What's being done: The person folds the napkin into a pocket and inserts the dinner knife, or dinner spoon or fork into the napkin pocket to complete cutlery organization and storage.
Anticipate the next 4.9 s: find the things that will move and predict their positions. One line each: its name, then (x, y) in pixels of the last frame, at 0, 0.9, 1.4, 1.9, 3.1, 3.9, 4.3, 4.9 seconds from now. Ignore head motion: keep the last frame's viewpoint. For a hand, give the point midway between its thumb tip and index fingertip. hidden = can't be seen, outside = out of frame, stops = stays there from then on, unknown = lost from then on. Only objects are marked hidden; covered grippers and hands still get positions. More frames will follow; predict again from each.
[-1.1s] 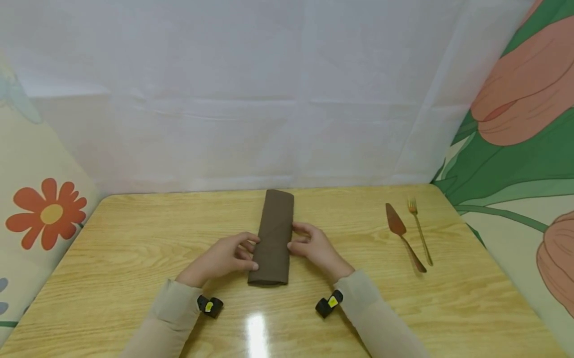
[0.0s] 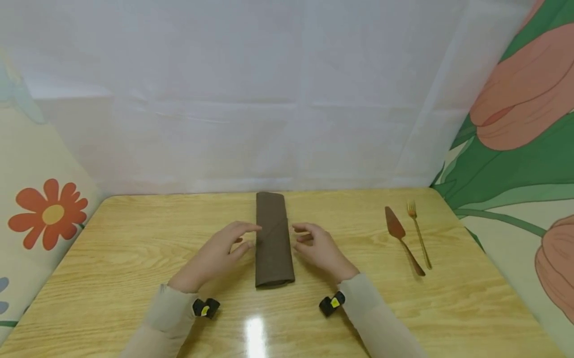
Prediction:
gold fork: (419, 233) (419, 233) (419, 233) (419, 232) hidden (387, 189) (357, 187) (325, 185)
left hand: (240, 235) (246, 265) (247, 266) unknown
right hand: (275, 232) (372, 197) (396, 212) (399, 228) unknown

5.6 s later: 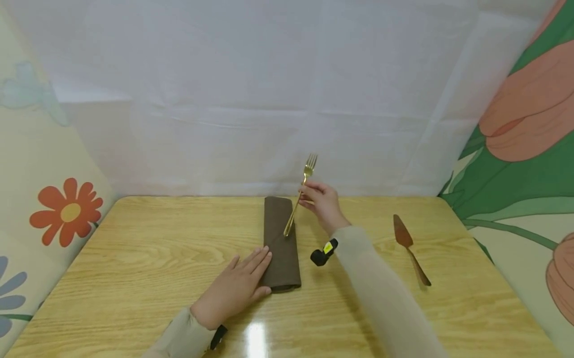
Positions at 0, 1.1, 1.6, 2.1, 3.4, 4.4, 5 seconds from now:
gold fork: (300, 195) (276, 207) (274, 218) (270, 230) (272, 236) stops
right hand: (282, 186) (259, 201) (255, 211) (251, 223) (255, 219) (256, 222) (293, 215)

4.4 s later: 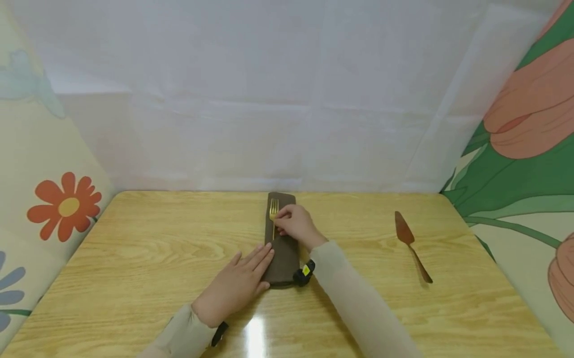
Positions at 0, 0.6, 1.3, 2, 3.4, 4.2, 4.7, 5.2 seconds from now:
copper cake server knife: (410, 245) (410, 245) (410, 245) (410, 245) (394, 240) (378, 226) (364, 215) (345, 213)
right hand: (257, 218) (295, 211) (357, 215) (392, 239) (373, 244) (357, 226) (344, 217) (324, 215)

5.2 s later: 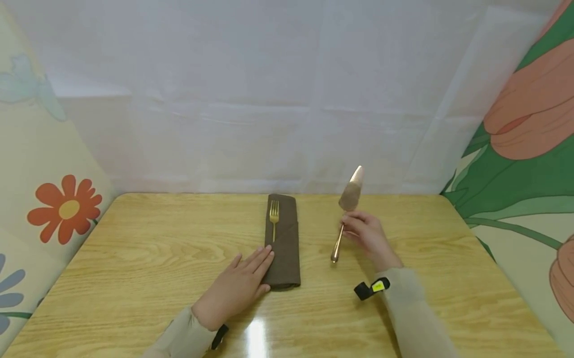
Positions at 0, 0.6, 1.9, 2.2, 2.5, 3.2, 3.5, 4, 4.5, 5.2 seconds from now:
copper cake server knife: (345, 215) (321, 201) (292, 195) (288, 201) (287, 206) (285, 216) (287, 220) (284, 228) (287, 230) (285, 234)
right hand: (324, 217) (300, 202) (271, 197) (268, 203) (267, 207) (271, 208) (274, 211) (273, 218) (274, 215) (275, 222)

